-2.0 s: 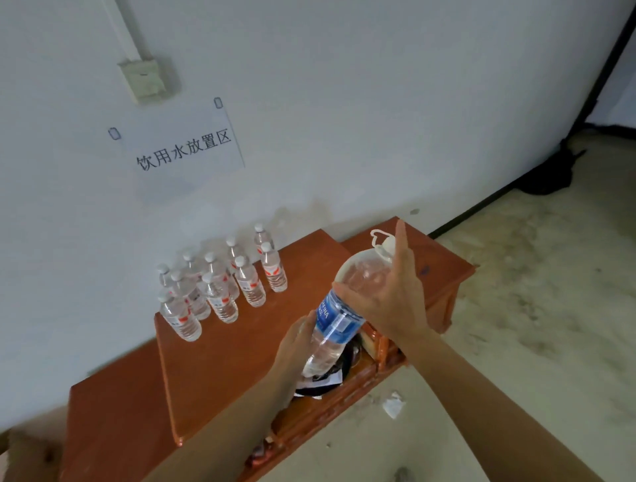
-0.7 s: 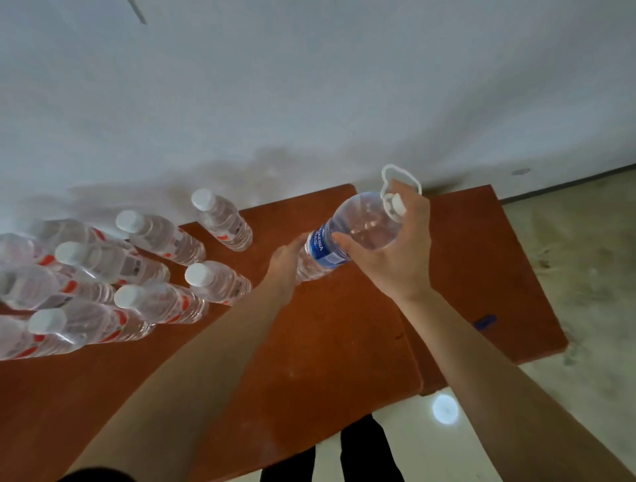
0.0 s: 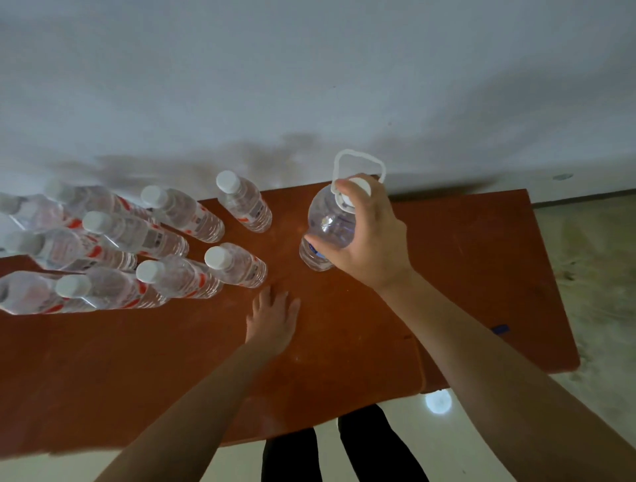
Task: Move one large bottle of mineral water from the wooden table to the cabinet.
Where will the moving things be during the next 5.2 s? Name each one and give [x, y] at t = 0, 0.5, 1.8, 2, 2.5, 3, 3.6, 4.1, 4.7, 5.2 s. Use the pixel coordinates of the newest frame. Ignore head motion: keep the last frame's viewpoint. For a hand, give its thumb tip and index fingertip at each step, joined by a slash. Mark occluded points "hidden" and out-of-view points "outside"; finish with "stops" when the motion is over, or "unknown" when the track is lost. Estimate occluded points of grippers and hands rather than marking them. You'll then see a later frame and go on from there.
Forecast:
large blue-label water bottle: [331, 223] [291, 245] hidden hidden hidden hidden hidden hidden hidden hidden
left hand: [297, 300]/[287, 291] [277, 316]/[263, 298] unknown
right hand: [307, 233]/[340, 181] [287, 250]/[301, 192] unknown

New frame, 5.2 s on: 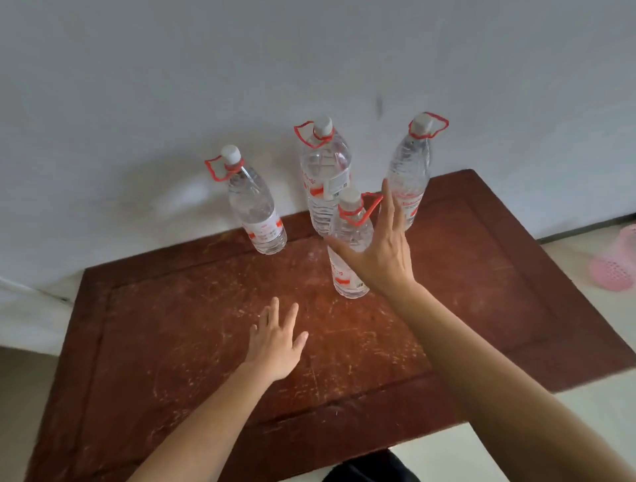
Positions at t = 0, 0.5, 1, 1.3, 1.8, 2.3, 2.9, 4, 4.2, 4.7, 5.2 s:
large red-handled water bottle: [349, 248] [350, 251] [377, 245] [380, 252] [393, 304] outside hidden hidden hidden hidden hidden
left hand: [305, 330]/[292, 301] [305, 337]/[303, 318] [332, 269]/[328, 274] [351, 248]/[355, 260] [353, 304]/[349, 297] outside/[513, 455] unknown
right hand: [327, 239]/[384, 183] [329, 220]/[338, 206] [379, 207]/[391, 198] [382, 214]/[407, 199] [423, 264]/[523, 272] outside unknown

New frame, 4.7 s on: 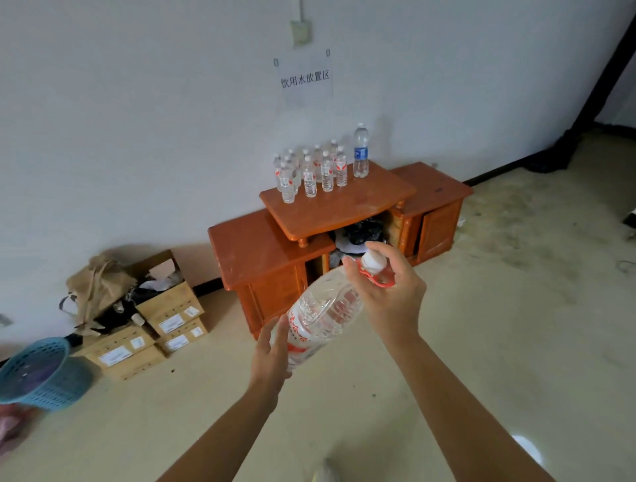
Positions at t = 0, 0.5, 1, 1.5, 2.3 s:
large red-handled water bottle: [324, 310] [355, 192] [341, 166] [315, 175] [298, 165]
left hand: [282, 314]/[282, 316] [328, 196]/[326, 205] [321, 178]/[317, 187] [302, 189]/[300, 196] [295, 201]/[295, 212]
right hand: [350, 260]/[368, 245] [377, 156]/[390, 151] [351, 134]/[357, 135] [319, 149]/[326, 151] [294, 161]/[300, 158]

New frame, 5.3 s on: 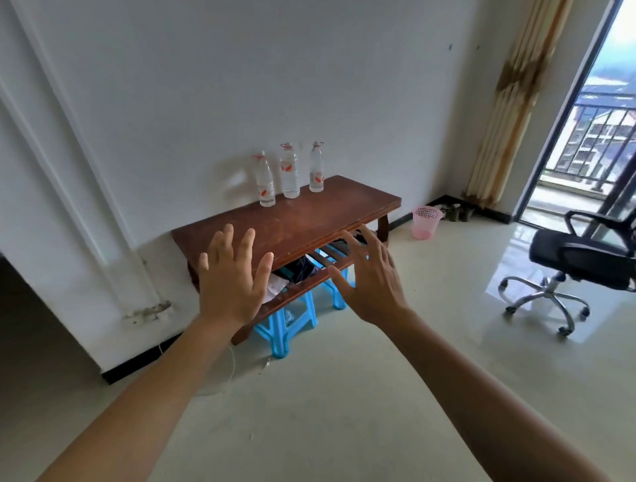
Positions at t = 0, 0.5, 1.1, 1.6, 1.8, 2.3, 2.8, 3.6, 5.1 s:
wide ribbed red-handled water bottle: [288, 172] [288, 172] [288, 172] [288, 172] [288, 172] [288, 172] [300, 174] [318, 195] [223, 276]
left hand: [267, 255]/[249, 234] [293, 190]/[281, 180] [289, 179]/[278, 177] [292, 198]/[285, 194] [294, 206]/[286, 204] [292, 208]/[283, 209] [291, 200]/[284, 208] [302, 182]/[295, 194] [242, 283]/[238, 304]
right hand: [332, 267]/[345, 235] [329, 199]/[339, 182] [317, 180]/[324, 168] [313, 175]/[320, 160] [304, 176]/[310, 162] [284, 158]/[290, 146] [301, 160]/[307, 152] [324, 165]/[341, 158] [247, 221]/[221, 198]

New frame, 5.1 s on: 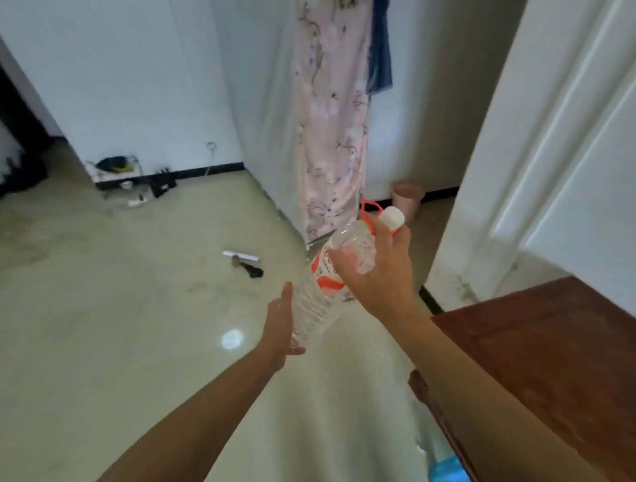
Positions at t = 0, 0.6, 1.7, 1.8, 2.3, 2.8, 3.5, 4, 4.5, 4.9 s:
wide ribbed red-handled water bottle: [333, 278] [73, 262] outside outside outside outside outside outside outside outside
left hand: [285, 281]/[294, 295] [14, 285]/[39, 300] outside outside outside outside outside outside outside outside
right hand: [330, 255]/[363, 212] [45, 230]/[63, 199] outside outside outside outside outside outside outside outside

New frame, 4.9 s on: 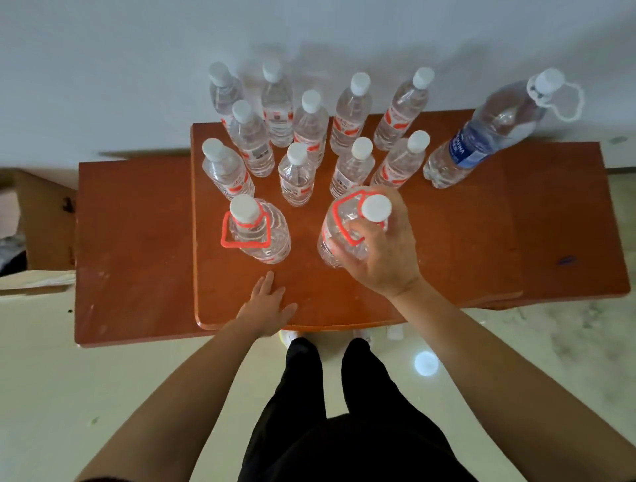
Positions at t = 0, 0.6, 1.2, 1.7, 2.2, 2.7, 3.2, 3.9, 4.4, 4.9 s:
wide ribbed red-handled water bottle: [350, 229] [359, 247] [359, 247] hidden hidden hidden hidden hidden hidden hidden
left hand: [296, 303]/[281, 287] [271, 287]/[243, 269] outside unknown
right hand: [332, 232]/[351, 212] [346, 264]/[359, 231] unknown

